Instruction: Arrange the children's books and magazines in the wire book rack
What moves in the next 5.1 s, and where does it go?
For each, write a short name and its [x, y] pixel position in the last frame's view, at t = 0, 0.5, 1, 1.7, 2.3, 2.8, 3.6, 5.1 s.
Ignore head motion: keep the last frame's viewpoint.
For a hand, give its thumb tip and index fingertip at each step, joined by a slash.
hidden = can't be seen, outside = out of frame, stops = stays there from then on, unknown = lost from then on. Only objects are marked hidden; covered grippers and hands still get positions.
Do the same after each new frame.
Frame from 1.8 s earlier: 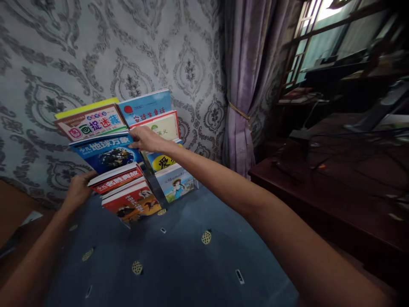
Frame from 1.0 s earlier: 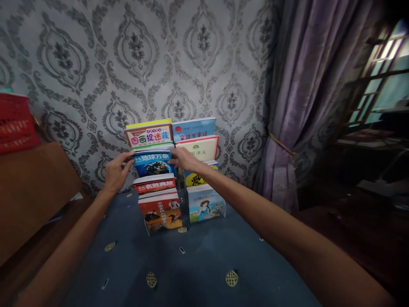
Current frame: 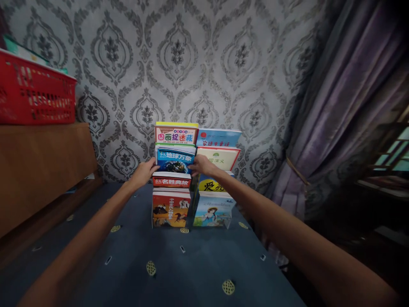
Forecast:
left hand: [160, 166]/[158, 167] [159, 157]/[158, 154] [158, 162]/[158, 158] [163, 158]/[162, 155] [164, 159]/[162, 155] [165, 159]/[163, 157] [165, 160]/[165, 153] [165, 160]/[165, 154]
right hand: [184, 170]/[190, 169] [182, 167]/[187, 169] [188, 151]/[188, 158] [190, 151]/[188, 160] [184, 151]/[188, 159] [182, 160]/[188, 162] [185, 154]/[180, 152] [186, 155]/[176, 151]

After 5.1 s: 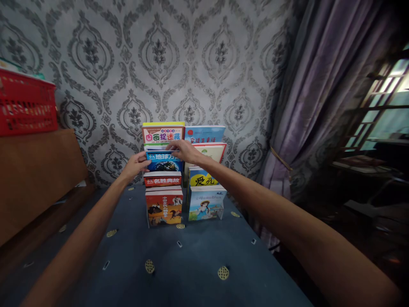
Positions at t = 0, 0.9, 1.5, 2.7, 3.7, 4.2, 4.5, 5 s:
left hand: [155, 161]/[154, 154] [155, 162]/[153, 154] [154, 163]/[154, 155] [153, 163]/[155, 155] [154, 165]/[155, 159] [157, 169]/[157, 164] [157, 164]/[157, 163] [153, 156]/[152, 156]
right hand: [175, 154]/[165, 151] [161, 151]/[156, 149] [200, 196]/[197, 189] [191, 190]/[195, 192] [163, 156]/[164, 155] [163, 155]/[165, 156] [163, 155]/[165, 156] [164, 151]/[166, 153]

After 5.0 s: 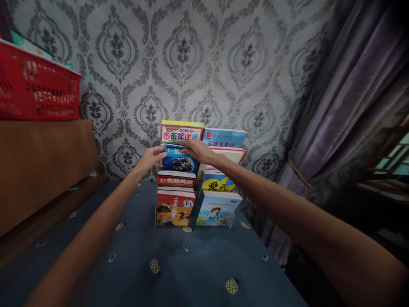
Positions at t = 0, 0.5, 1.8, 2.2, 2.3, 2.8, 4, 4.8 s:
blue book with Earth cover: [179, 162] [190, 147] [254, 145] [253, 160] [246, 164] [221, 181] [241, 178] [260, 171]
left hand: [170, 155]/[167, 154] [166, 157]/[168, 151] [203, 177]/[209, 175] [204, 175]/[210, 174] [202, 174]/[208, 174] [204, 175]/[208, 174] [195, 168]/[202, 171] [170, 157]/[171, 155]
right hand: [181, 150]/[182, 153] [198, 131]/[205, 133] [277, 127]/[289, 130] [276, 149]/[288, 147] [264, 154]/[276, 152] [231, 173]/[237, 173] [258, 169]/[263, 172] [276, 160]/[277, 163]

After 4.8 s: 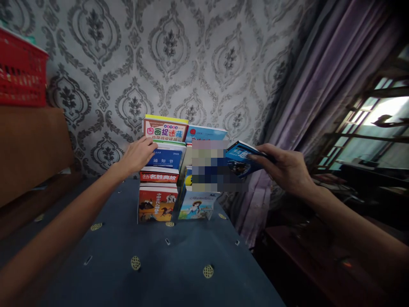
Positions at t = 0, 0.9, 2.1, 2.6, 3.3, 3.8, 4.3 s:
blue book with Earth cover: [235, 165] [244, 166] [238, 239] [228, 255] [226, 255] [209, 246] [206, 249]
navy notice booklet with white lettering: [165, 160] [163, 158] [179, 160] [182, 163] [183, 157] [186, 156] [185, 154]
left hand: [154, 152]/[155, 151] [156, 149]/[159, 149] [158, 147]/[156, 145] [160, 153]/[161, 150] [167, 156]/[158, 149] stops
right hand: [248, 155]/[249, 158] [259, 159]/[262, 161] [276, 239]/[262, 242] [265, 255]/[250, 252] [263, 257]/[252, 256] [228, 232]/[230, 245] [208, 185]/[205, 174]

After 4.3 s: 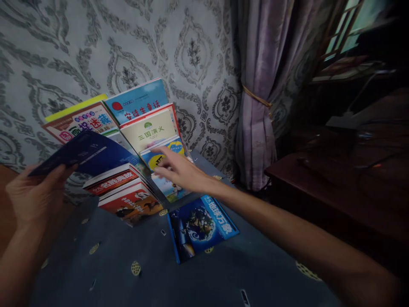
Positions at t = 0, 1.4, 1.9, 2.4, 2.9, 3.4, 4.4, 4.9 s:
navy notice booklet with white lettering: [86, 154] [91, 159] [98, 160] [106, 163] [109, 160] stops
left hand: [73, 166]/[55, 166] [99, 170]/[92, 167] [99, 177]/[90, 181] [91, 175]/[88, 184] [94, 173]/[90, 183] [94, 174]/[98, 182] [80, 165]/[68, 147] [94, 155]/[88, 137]

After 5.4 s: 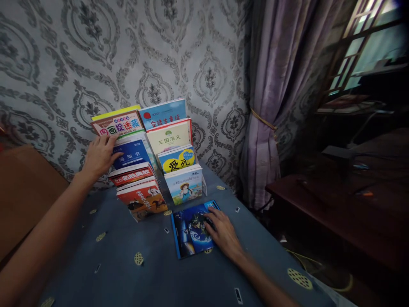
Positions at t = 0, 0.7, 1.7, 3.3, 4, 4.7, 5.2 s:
blue book with Earth cover: [197, 229] [197, 229] [197, 229] [197, 229] [196, 233] [186, 242] [183, 238]
left hand: [122, 150]/[121, 135] [142, 145]/[143, 129] [155, 144]/[156, 130] unknown
right hand: [207, 221]/[202, 216] [209, 222]/[206, 217] [210, 223]/[208, 218] [212, 220]/[208, 218] [212, 226]/[212, 216] [206, 229]/[208, 227] [190, 243]/[199, 252]

